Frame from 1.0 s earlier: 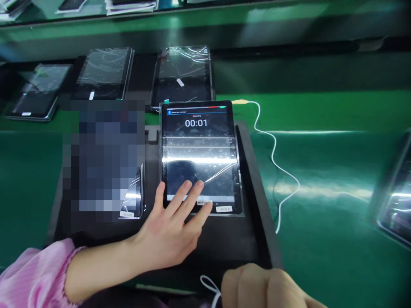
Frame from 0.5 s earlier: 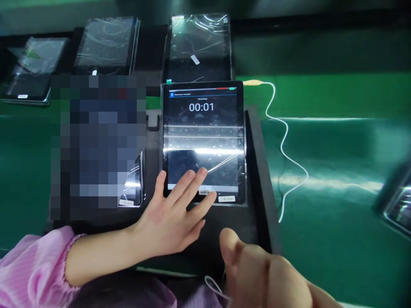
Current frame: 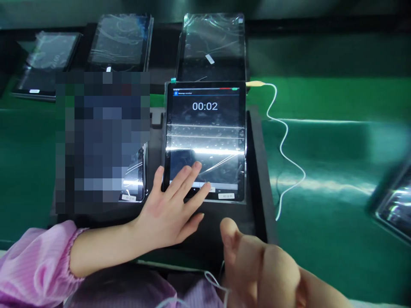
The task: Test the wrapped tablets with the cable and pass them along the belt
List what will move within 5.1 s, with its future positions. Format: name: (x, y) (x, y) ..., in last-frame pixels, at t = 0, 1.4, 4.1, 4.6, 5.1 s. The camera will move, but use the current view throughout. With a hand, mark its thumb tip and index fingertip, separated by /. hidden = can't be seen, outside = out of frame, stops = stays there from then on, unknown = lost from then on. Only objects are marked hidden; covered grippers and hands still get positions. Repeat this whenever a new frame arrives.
white earphone cable with yellow plug: (286, 157) (289, 165) (240, 233) (240, 233) (280, 220)
black foam tray: (161, 192) (160, 198) (270, 71) stops
film-wrapped tablet: (108, 145) (112, 157) (179, 9) stops
film-wrapped tablet: (205, 141) (197, 151) (339, 14) stops
film-wrapped tablet: (46, 63) (46, 63) hidden (88, 74) (86, 247)
left hand: (201, 212)/(206, 185) (65, 183)/(73, 174) unknown
right hand: (201, 292)/(193, 302) (236, 88)/(226, 94) unknown

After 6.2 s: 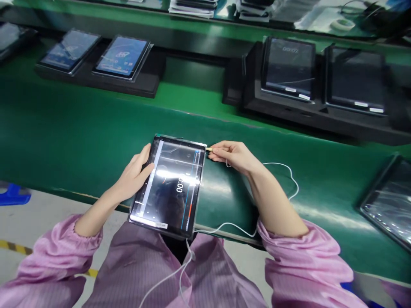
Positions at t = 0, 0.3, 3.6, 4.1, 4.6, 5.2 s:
white earphone cable with yellow plug: (286, 169) (285, 169) hidden (255, 176) (260, 174) (258, 174)
film-wrapped tablet: (169, 186) (173, 183) (181, 180) (180, 179) stops
left hand: (154, 164)/(149, 144) (155, 168)/(152, 146) (157, 172)/(150, 146) (147, 201)/(143, 169) (154, 229)/(144, 177) (154, 228)/(144, 179)

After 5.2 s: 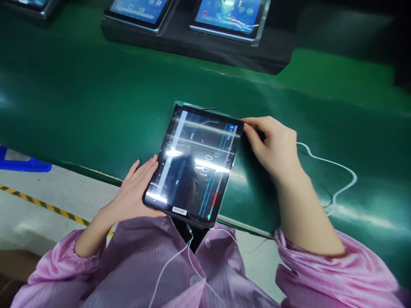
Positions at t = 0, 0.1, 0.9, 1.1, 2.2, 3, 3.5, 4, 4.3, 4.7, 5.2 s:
white earphone cable with yellow plug: (337, 166) (339, 166) (341, 164) (339, 163) hidden hidden outside (399, 159) (360, 143) (369, 137) (371, 144)
film-wrapped tablet: (193, 164) (199, 165) (196, 167) (194, 167) (198, 166) (405, 141) outside outside stops
left hand: (168, 216)/(158, 161) (168, 222)/(161, 162) (165, 164)/(176, 144) (165, 164)/(174, 143) unknown
right hand: (246, 127)/(237, 124) (246, 128)/(239, 125) (246, 125)/(239, 129) (249, 128)/(245, 130) unknown

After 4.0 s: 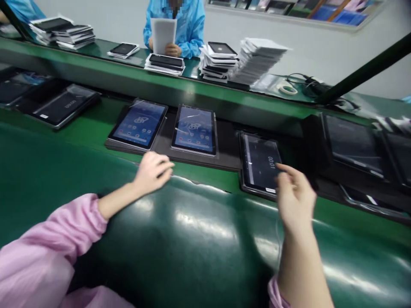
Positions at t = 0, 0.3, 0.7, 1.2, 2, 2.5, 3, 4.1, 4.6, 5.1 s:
white earphone cable with yellow plug: (255, 240) (232, 227) (231, 224) (246, 223) (239, 226) (221, 229) (210, 251) outside outside outside
flat black foam tray: (170, 139) (170, 139) (170, 139) (170, 139) (176, 141) (179, 141) (173, 144) outside outside outside
film-wrapped tablet: (139, 125) (139, 125) (139, 125) (139, 125) (148, 127) (151, 126) (144, 127) outside outside outside
film-wrapped tablet: (195, 130) (195, 130) (195, 130) (195, 130) (203, 134) (204, 133) (200, 136) outside outside outside
left hand: (172, 170)/(175, 167) (127, 127)/(133, 123) (129, 133)/(138, 127) (138, 132)/(145, 124) (145, 137)/(141, 134) (141, 127)/(140, 131) (130, 128)/(132, 128) outside outside outside

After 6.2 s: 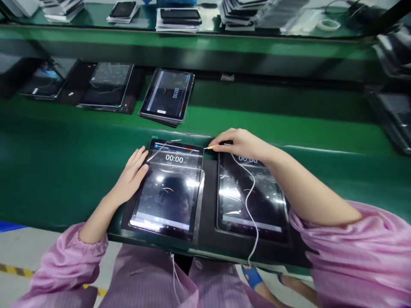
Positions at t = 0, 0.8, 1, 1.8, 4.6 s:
white earphone cable with yellow plug: (248, 205) (223, 193) (216, 188) (211, 196) (197, 187)
left hand: (147, 165)/(149, 151) (126, 161)/(133, 153) (124, 161)/(130, 153) (145, 205)/(137, 166) (151, 203)/(135, 165)
right hand: (212, 148)/(208, 149) (193, 146)/(188, 149) (190, 146)/(184, 148) (143, 277)/(129, 268) (155, 272)/(147, 278)

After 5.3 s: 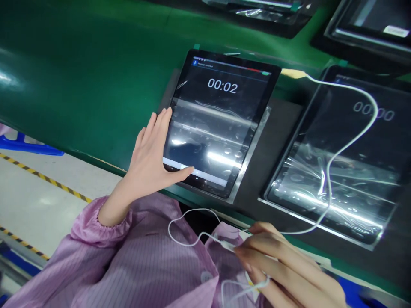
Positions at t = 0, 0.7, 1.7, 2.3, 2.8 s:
white earphone cable with yellow plug: (331, 163) (333, 181) (336, 174) (345, 182) outside
left hand: (198, 172)/(175, 107) (181, 174)/(159, 116) (178, 193)/(158, 124) (180, 195)/(157, 134) (178, 195)/(155, 141)
right hand: (253, 258)/(230, 254) (292, 70)/(278, 66) (279, 69)/(263, 79) (287, 69)/(271, 86) unknown

